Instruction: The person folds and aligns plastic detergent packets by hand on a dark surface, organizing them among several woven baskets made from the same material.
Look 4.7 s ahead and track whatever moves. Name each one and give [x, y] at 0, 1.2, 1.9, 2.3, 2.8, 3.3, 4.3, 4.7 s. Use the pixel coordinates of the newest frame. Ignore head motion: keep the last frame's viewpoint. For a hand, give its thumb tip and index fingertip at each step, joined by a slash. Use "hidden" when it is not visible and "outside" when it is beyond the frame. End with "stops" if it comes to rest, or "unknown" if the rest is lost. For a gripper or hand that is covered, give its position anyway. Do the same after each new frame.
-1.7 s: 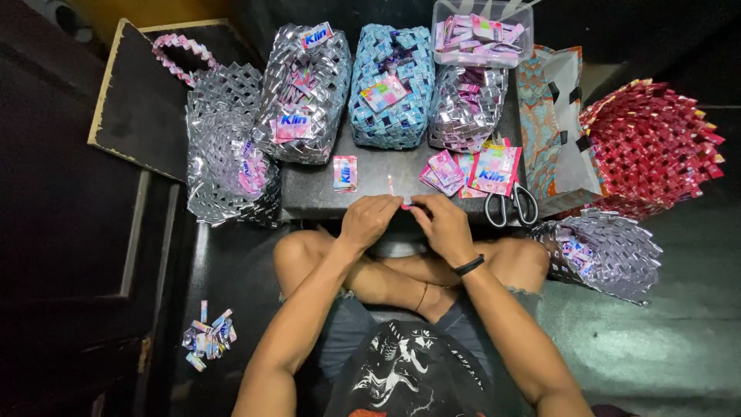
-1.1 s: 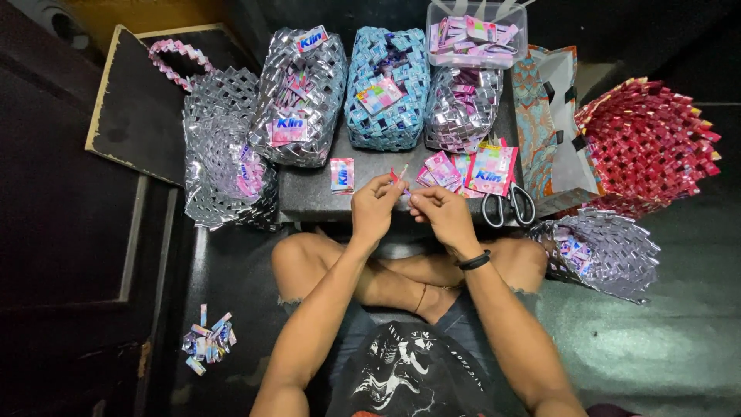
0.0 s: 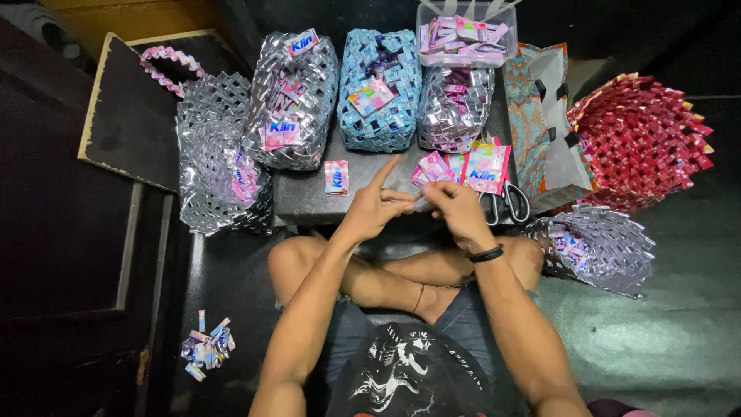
stack of pink packet pieces: [428, 176] [428, 176] [428, 176] [428, 176] [430, 178] [422, 182] [419, 191] [416, 188]
pink packet piece: [435, 167] [435, 167] [432, 165] [426, 166] [384, 163] stops
left hand: [410, 208]/[397, 157] [391, 199]/[387, 180] [439, 174]/[420, 158] [418, 158]/[415, 157] [378, 169]/[372, 163] [393, 187]/[381, 167] [400, 196]/[407, 179] [400, 197]/[404, 178]
right hand: [423, 187]/[425, 193] [549, 159]/[573, 164] [559, 163]/[560, 160] [575, 159]/[582, 155] [431, 193]/[447, 169] [420, 195]/[438, 176] [424, 203]/[441, 184] [425, 201]/[439, 192]

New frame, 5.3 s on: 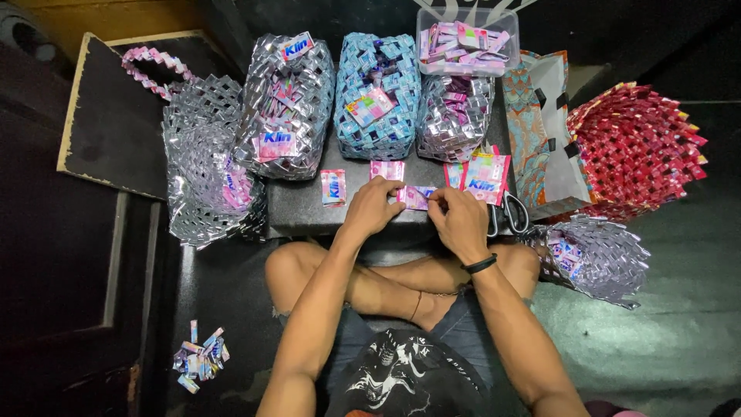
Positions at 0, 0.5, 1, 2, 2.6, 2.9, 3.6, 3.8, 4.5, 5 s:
Klin packet piece with red edge: [333, 186] [333, 186] [333, 186] [333, 186] [333, 186] [333, 186] [332, 187] [320, 195] [294, 201] [294, 201]
pink packet piece: hidden [421, 173] [386, 168] stops
left hand: [400, 207]/[401, 187] [394, 194]/[395, 184] [373, 173]/[370, 170] [382, 181]/[381, 175] [413, 212]/[411, 186] [414, 211]/[411, 185] [335, 207]/[323, 186] [316, 215]/[313, 195] [277, 147]/[242, 144] [283, 146]/[278, 144]
right hand: [431, 202]/[434, 201] [438, 178]/[440, 175] [402, 170]/[404, 167] [412, 178]/[417, 172] [426, 209]/[439, 187] [426, 205]/[434, 196] [425, 200]/[433, 193] [423, 200]/[432, 192] [423, 202]/[431, 193] [430, 192]/[443, 177]

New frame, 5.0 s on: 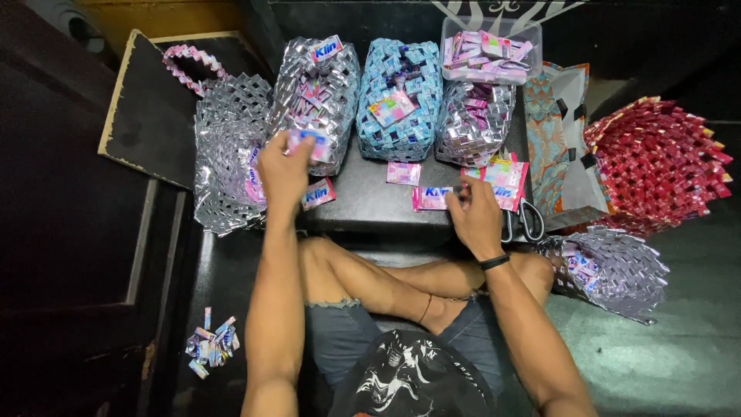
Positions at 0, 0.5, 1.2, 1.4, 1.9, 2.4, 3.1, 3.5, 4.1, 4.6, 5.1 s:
pink Klin logo packet piece: [307, 144] [409, 193] [408, 196] [403, 194] [416, 199] [416, 200] [415, 201] [408, 199] [400, 206] [377, 200] [373, 200]
left hand: [310, 140]/[305, 138] [397, 187]/[410, 191] [393, 199]/[393, 198] [383, 194]/[386, 197] [397, 200]/[401, 195] [402, 202]/[399, 186] [405, 206]/[399, 190] [398, 204]/[392, 190] [389, 208]/[385, 197] [365, 202]/[363, 197] [426, 208]/[418, 189]
right hand: [449, 195]/[462, 181] [421, 191]/[430, 186] [424, 196]/[428, 199] [425, 202]/[427, 203] [432, 193]/[439, 191] [430, 195]/[436, 193] [431, 194]/[439, 193] [423, 197]/[434, 179] [409, 207]/[411, 203] [433, 197]/[437, 184] [442, 208]/[456, 191]

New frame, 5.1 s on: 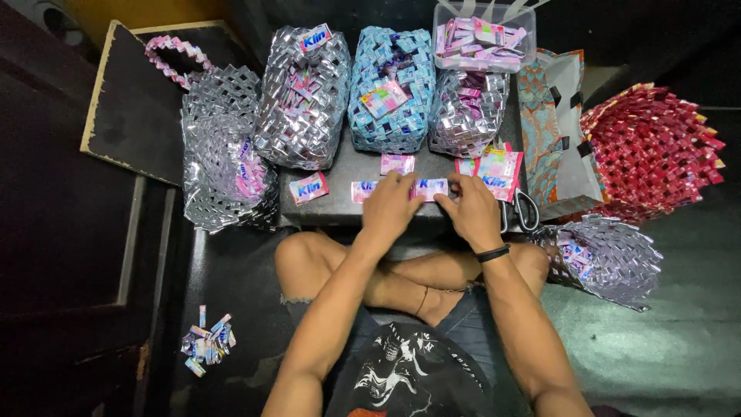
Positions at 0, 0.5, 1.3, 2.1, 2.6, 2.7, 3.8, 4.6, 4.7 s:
pink Klin logo packet piece: hidden hidden [391, 174] [364, 185] stops
left hand: [422, 197]/[413, 178] [424, 197]/[420, 180] [375, 168]/[375, 168] [353, 182]/[347, 177] [353, 180]/[350, 176] [357, 177]/[355, 172] [422, 200]/[416, 181] [428, 202]/[426, 182] [426, 201]/[424, 177]
right hand: [438, 198]/[452, 180] [441, 193]/[448, 190] [409, 174]/[411, 172] [384, 179]/[390, 186] [383, 182]/[391, 179] [392, 179]/[396, 172] [439, 196]/[446, 192] [444, 194]/[444, 199] [443, 198]/[442, 204]

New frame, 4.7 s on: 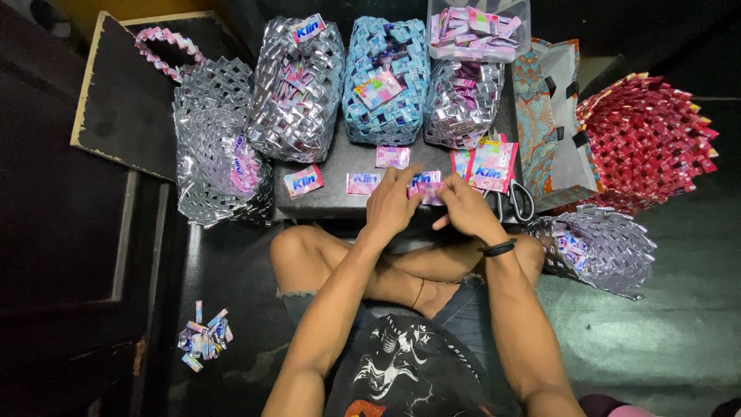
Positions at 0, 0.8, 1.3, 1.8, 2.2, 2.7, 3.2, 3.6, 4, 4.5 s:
left hand: [421, 196]/[418, 172] [379, 154]/[378, 154] [378, 157]/[372, 157] [378, 156]/[371, 155] [404, 185]/[394, 173] [416, 201]/[409, 182] stops
right hand: [438, 192]/[437, 199] [411, 155]/[417, 159] [406, 156]/[415, 166] [409, 156]/[417, 163] [436, 183]/[444, 176] [435, 197]/[440, 179] [440, 187]/[439, 181] [439, 193]/[441, 185] [436, 193]/[438, 187] [433, 196]/[442, 188]

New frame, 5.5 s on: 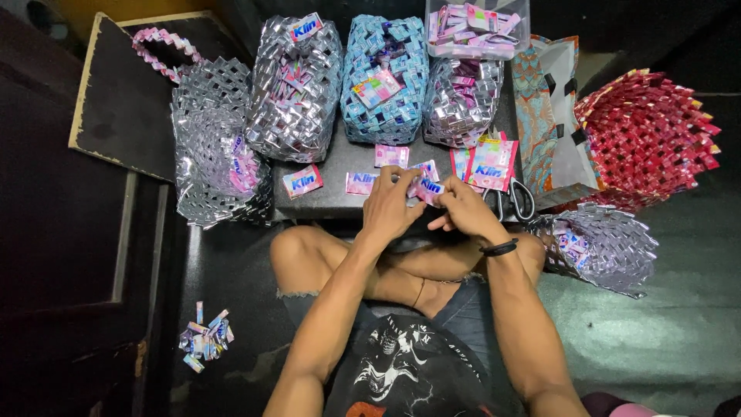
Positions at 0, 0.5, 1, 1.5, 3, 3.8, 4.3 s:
pink Klin logo packet piece: [428, 190] [419, 178] [360, 173] [359, 180] [357, 180] hidden hidden
pink packet piece: hidden hidden hidden hidden [410, 181] [384, 160] [394, 156]
left hand: [421, 207]/[417, 176] [412, 186]/[405, 172] [347, 177]/[342, 177] [347, 185]/[342, 185] [409, 193]/[398, 187] [371, 158]/[370, 155] [377, 154]/[377, 148]
right hand: [438, 199]/[439, 200] [432, 189]/[434, 189] [379, 173]/[384, 180] [382, 177]/[386, 185] [426, 185]/[425, 183] [419, 193]/[424, 168] [407, 156]/[407, 155]

